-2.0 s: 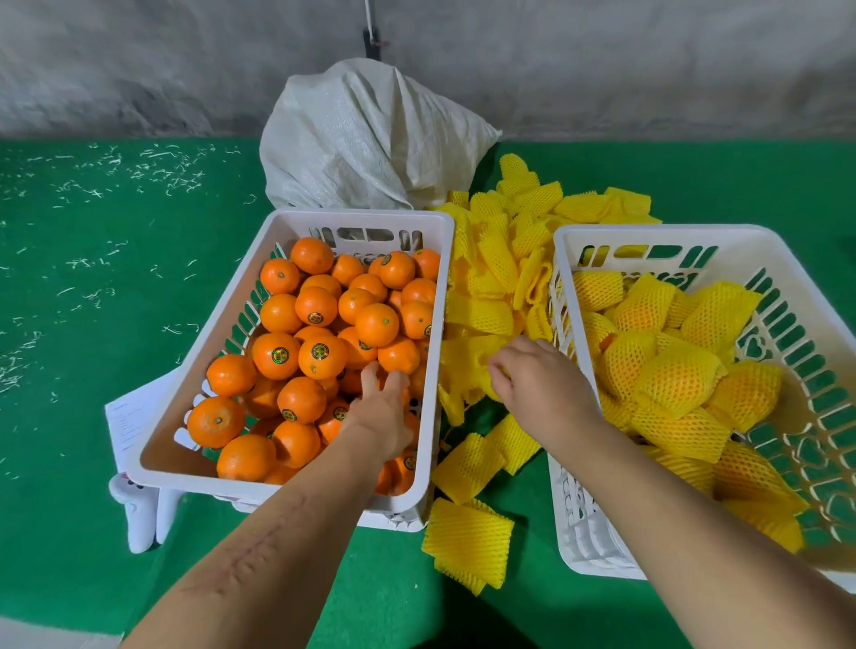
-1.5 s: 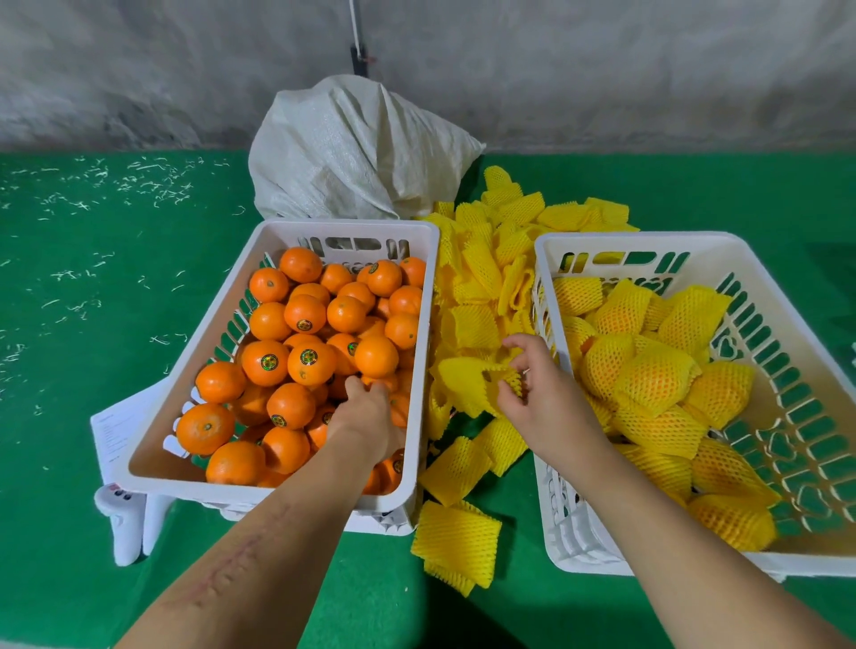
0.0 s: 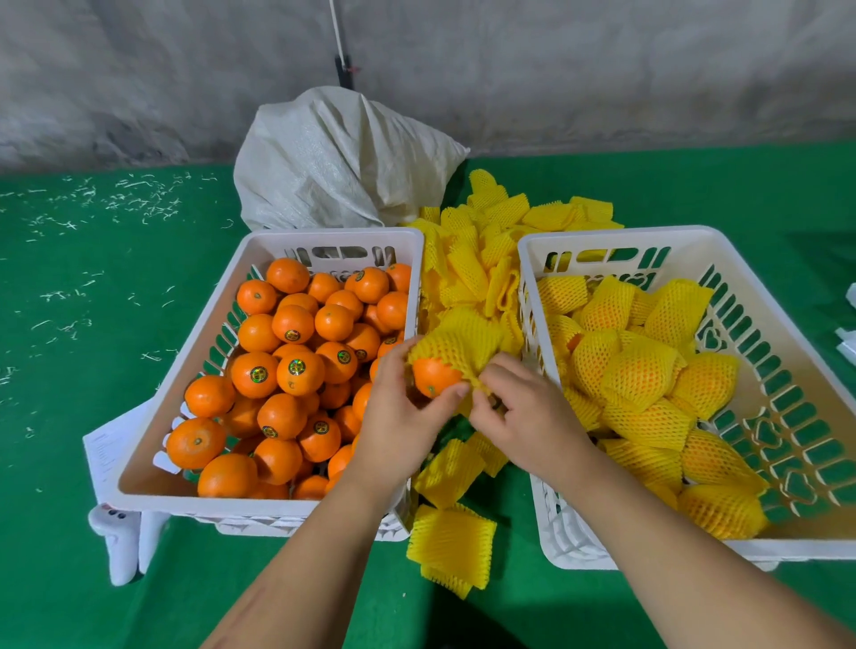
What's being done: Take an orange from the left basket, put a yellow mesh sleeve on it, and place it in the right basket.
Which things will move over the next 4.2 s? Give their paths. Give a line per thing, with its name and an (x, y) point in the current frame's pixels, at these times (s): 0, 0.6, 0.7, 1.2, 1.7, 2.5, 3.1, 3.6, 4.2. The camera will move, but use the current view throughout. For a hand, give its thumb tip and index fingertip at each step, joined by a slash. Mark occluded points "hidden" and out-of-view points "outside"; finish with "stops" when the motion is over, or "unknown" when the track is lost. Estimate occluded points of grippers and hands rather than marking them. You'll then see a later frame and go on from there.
orange: (436, 373) (440, 360) (445, 358) (437, 359) (509, 341) (650, 315) stops
yellow mesh sleeve: (457, 345) (450, 344) (448, 343) (439, 351) (506, 334) (650, 315) stops
orange: (300, 372) (300, 372) (300, 372) (300, 372) (300, 372) (361, 345) (457, 375) (451, 375) (462, 399)
yellow mesh sleeve: hidden hidden hidden hidden hidden (447, 381) (496, 370) (485, 369) (469, 351)
left hand: (466, 384)/(429, 338) (460, 369)/(422, 334) (463, 374)/(421, 340) (461, 385)/(407, 339) (470, 393)/(451, 337) (392, 353)/(343, 319) (453, 374)/(447, 347) (436, 356)/(448, 360) (451, 375)/(465, 382)
right hand: (476, 392)/(490, 400) (480, 389)/(480, 378) (473, 391)/(481, 363) (480, 378)/(479, 363) (482, 360)/(537, 299) (482, 433)/(473, 396) (506, 358)/(500, 339) (484, 369)/(478, 363) (474, 384)/(479, 364)

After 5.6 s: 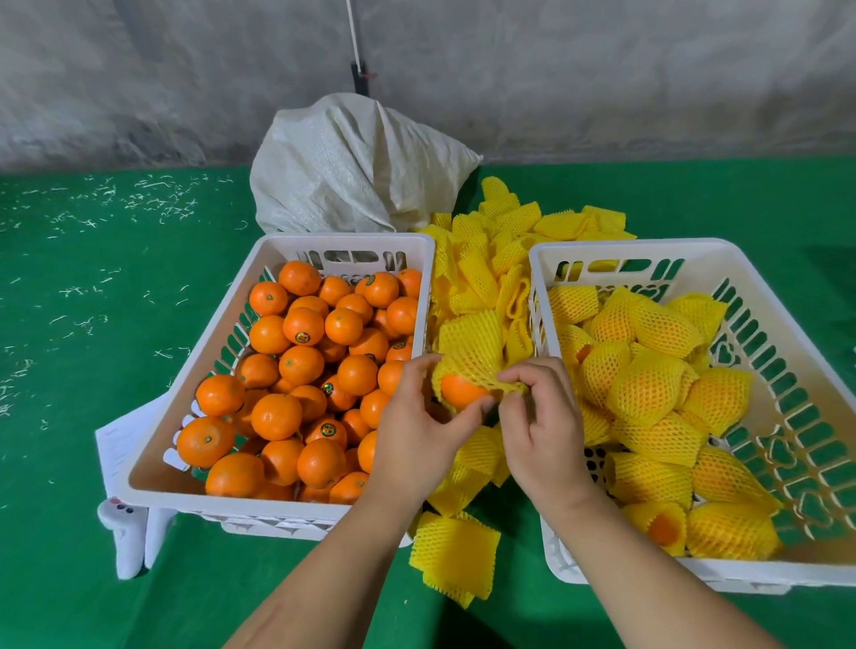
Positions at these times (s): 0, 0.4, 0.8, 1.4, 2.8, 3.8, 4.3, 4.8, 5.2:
orange: (465, 385) (444, 371) (459, 382) (523, 357) (629, 325) stops
yellow mesh sleeve: (472, 349) (448, 355) (464, 373) (520, 349) (629, 325) stops
orange: hidden hidden hidden hidden (397, 382) (452, 389) (469, 435) (436, 388) (437, 379)
yellow mesh sleeve: hidden hidden hidden hidden (441, 437) (491, 385) (491, 374) (477, 361) (456, 354)
left hand: (489, 396)/(445, 355) (459, 388)/(428, 355) (468, 404)/(439, 370) (486, 421)/(490, 413) (415, 381)/(395, 361) (445, 380)/(464, 358) (473, 395)/(495, 382) (439, 365)/(431, 346) (458, 394)/(436, 348)
right hand: (512, 385)/(499, 373) (477, 400)/(480, 378) (487, 378)/(477, 353) (549, 332)/(537, 327) (449, 468)/(433, 449) (481, 378)/(479, 372) (486, 371)/(503, 373) (468, 403)/(470, 394) (457, 402)/(456, 382)

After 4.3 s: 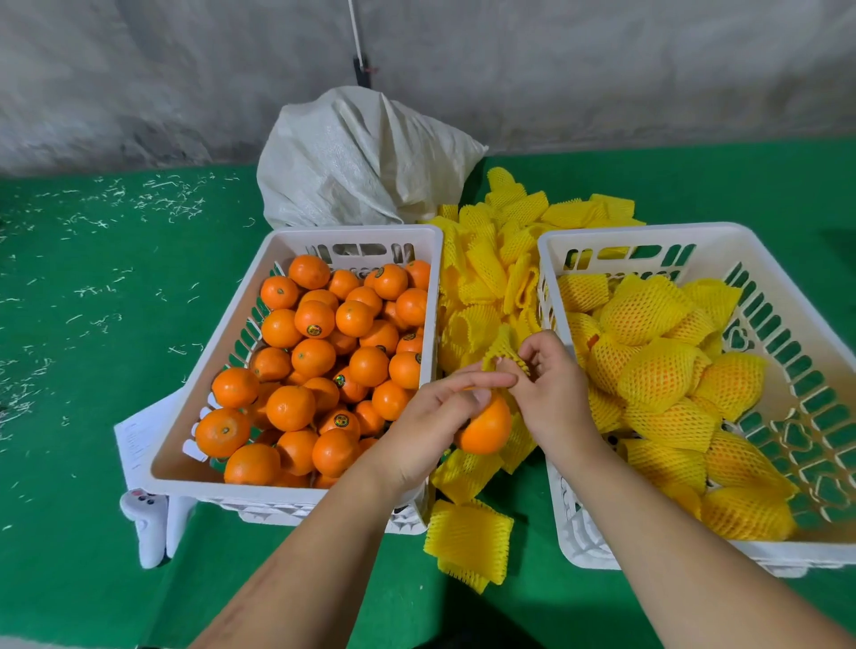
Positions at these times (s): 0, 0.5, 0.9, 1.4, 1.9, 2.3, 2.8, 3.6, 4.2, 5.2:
orange: (483, 422) (450, 376) (450, 369) (453, 357) (454, 359) (532, 369) (628, 304) stops
yellow mesh sleeve: (503, 361) (491, 348) (469, 343) (464, 334) (454, 353) (528, 368) (629, 300) stops
orange: hidden hidden hidden hidden hidden hidden (408, 364) (392, 338) (386, 361) (443, 417)
yellow mesh sleeve: hidden hidden hidden hidden hidden hidden hidden (469, 329) (473, 326) (461, 370)
left hand: (487, 381)/(507, 368) (452, 352)/(443, 334) (471, 381)/(448, 337) (469, 362)/(444, 338) (475, 375)/(440, 333) (489, 397)/(498, 359) (416, 382)/(407, 345) (417, 354)/(380, 316) (401, 356)/(379, 332) (450, 397)/(460, 374)
right hand: (497, 359)/(515, 360) (481, 390)/(482, 381) (471, 388)/(469, 369) (499, 367)/(488, 346) (487, 413)/(483, 377) (523, 363)/(542, 325) (509, 362)/(531, 303) (464, 371)/(457, 349) (446, 348)/(459, 323) (472, 377)/(471, 371)

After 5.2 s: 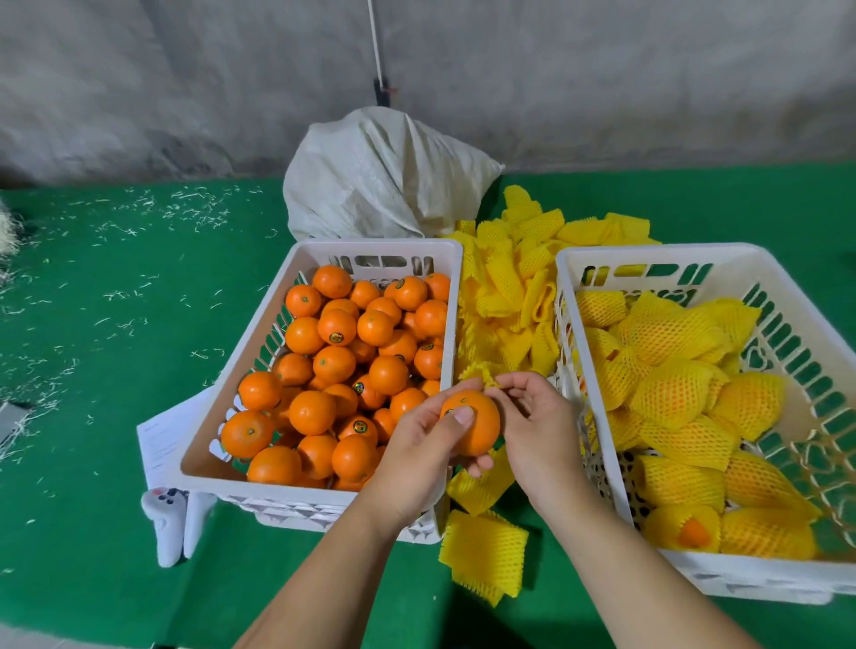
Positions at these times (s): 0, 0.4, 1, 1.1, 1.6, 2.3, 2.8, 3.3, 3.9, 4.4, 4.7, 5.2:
orange: (471, 422) (447, 397) (455, 397) (456, 390) (481, 395) (508, 387) (643, 314) (682, 433) stops
yellow mesh sleeve: (484, 379) (476, 369) (461, 368) (467, 367) (483, 387) (507, 387) (636, 316) (682, 433) stops
orange: hidden hidden hidden hidden hidden hidden hidden hidden (417, 403) (438, 401) (447, 394) (503, 431)
yellow mesh sleeve: (480, 483) (480, 483) (480, 483) (480, 483) (480, 483) (480, 483) (480, 483) (480, 483) (480, 483) (478, 471) (488, 444) (508, 390)
left hand: (474, 404)/(481, 384) (461, 415)/(445, 359) (476, 412)/(449, 361) (473, 405)/(451, 361) (477, 425)/(460, 357) (477, 425)/(476, 371) (442, 380)/(440, 362) (405, 433)/(414, 385) (423, 415)/(412, 373) (468, 418)/(430, 368) (486, 401)/(436, 365) (537, 446)/(498, 389)
right hand: (493, 386)/(492, 380) (463, 420)/(459, 391) (485, 411)/(485, 371) (499, 402)/(489, 377) (462, 433)/(483, 376) (480, 413)/(537, 355) (600, 311)/(663, 315) (501, 503)/(475, 491) (497, 505)/(493, 485) (464, 494)/(478, 473) (453, 512)/(464, 517) (527, 407)/(534, 396)

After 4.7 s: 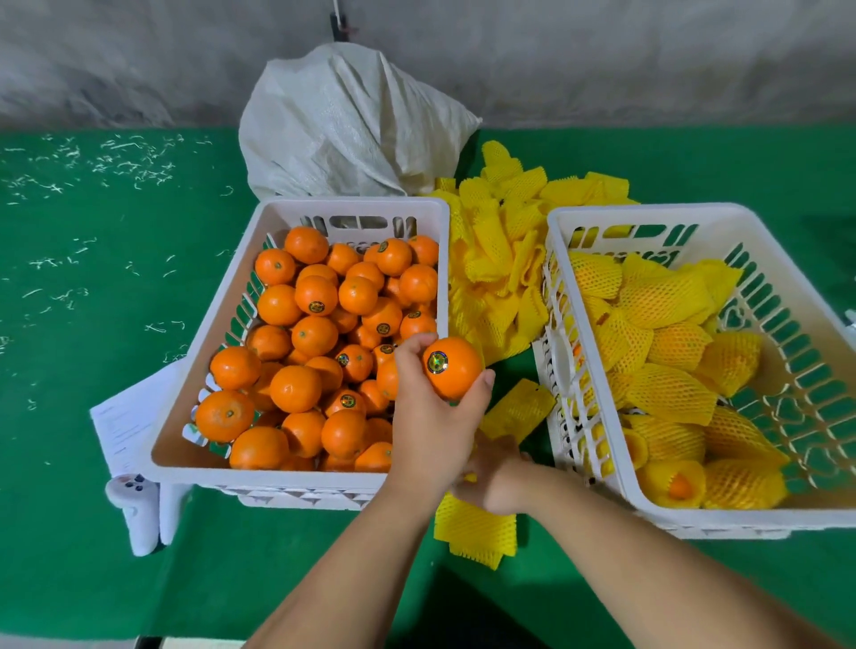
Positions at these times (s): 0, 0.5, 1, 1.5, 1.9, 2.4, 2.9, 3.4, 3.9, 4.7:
orange: (451, 367) (500, 399) (498, 390) (492, 405) (454, 373) (464, 382) (457, 370) (434, 372) (454, 367) (458, 372)
yellow mesh sleeve: (483, 411) (505, 358) (507, 361) (509, 365) (511, 368) (506, 344) (475, 331) (446, 340) (474, 343) (459, 372)
left hand: (492, 372)/(438, 335) (544, 415)/(500, 358) (540, 397)/(504, 343) (521, 420)/(517, 375) (492, 370)/(446, 327) (511, 409)/(472, 348) (490, 392)/(465, 344) (480, 385)/(433, 347) (480, 384)/(439, 334) (494, 408)/(439, 341)
right hand: (450, 481)/(460, 485) (527, 375)/(534, 363) (530, 378)/(526, 373) (509, 373)/(509, 365) (500, 389)/(504, 387) (495, 397)/(493, 394) (490, 381)/(495, 352) (474, 391)/(467, 380) (509, 388)/(497, 370) (474, 418)/(499, 385)

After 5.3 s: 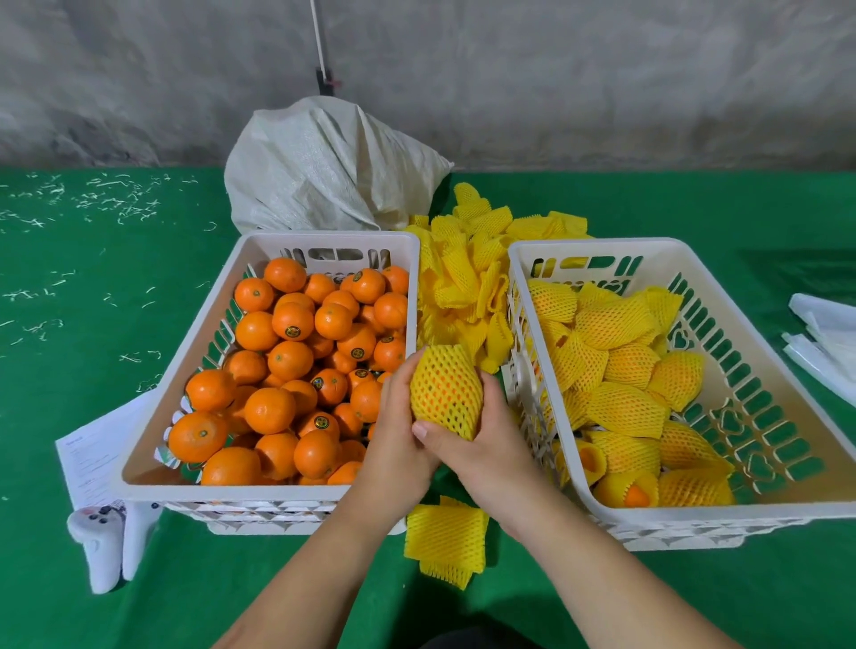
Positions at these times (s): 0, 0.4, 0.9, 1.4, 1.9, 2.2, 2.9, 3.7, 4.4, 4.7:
orange: (445, 392) (441, 396) (428, 396) (448, 406) (495, 384) (569, 326) stops
yellow mesh sleeve: (445, 391) (441, 396) (428, 396) (448, 406) (495, 384) (569, 326) stops
yellow mesh sleeve: (447, 537) (447, 537) (447, 537) (447, 537) (447, 537) (447, 537) (469, 539) (499, 377) (487, 351) (492, 373)
yellow mesh sleeve: (445, 575) (445, 575) (445, 575) (445, 575) (445, 575) (445, 575) (463, 565) (454, 340) hidden hidden
orange: hidden hidden hidden hidden hidden hidden hidden hidden (373, 402) (385, 342)
left hand: (461, 419)/(428, 350) (444, 390)/(421, 343) (442, 391)/(424, 352) (475, 431)/(437, 364) (487, 423)/(450, 364) (451, 397)/(441, 365) (441, 547)/(478, 499) (464, 347)/(437, 308) (371, 421)/(369, 377) (403, 355)/(371, 310)
right hand: (415, 420)/(458, 356) (450, 434)/(456, 343) (454, 376)/(451, 342) (487, 356)/(487, 386) (526, 332)/(506, 367) (522, 353)/(557, 310) (496, 418)/(499, 400) (487, 386)/(504, 391) (497, 387)/(492, 375) (498, 395)/(506, 391)

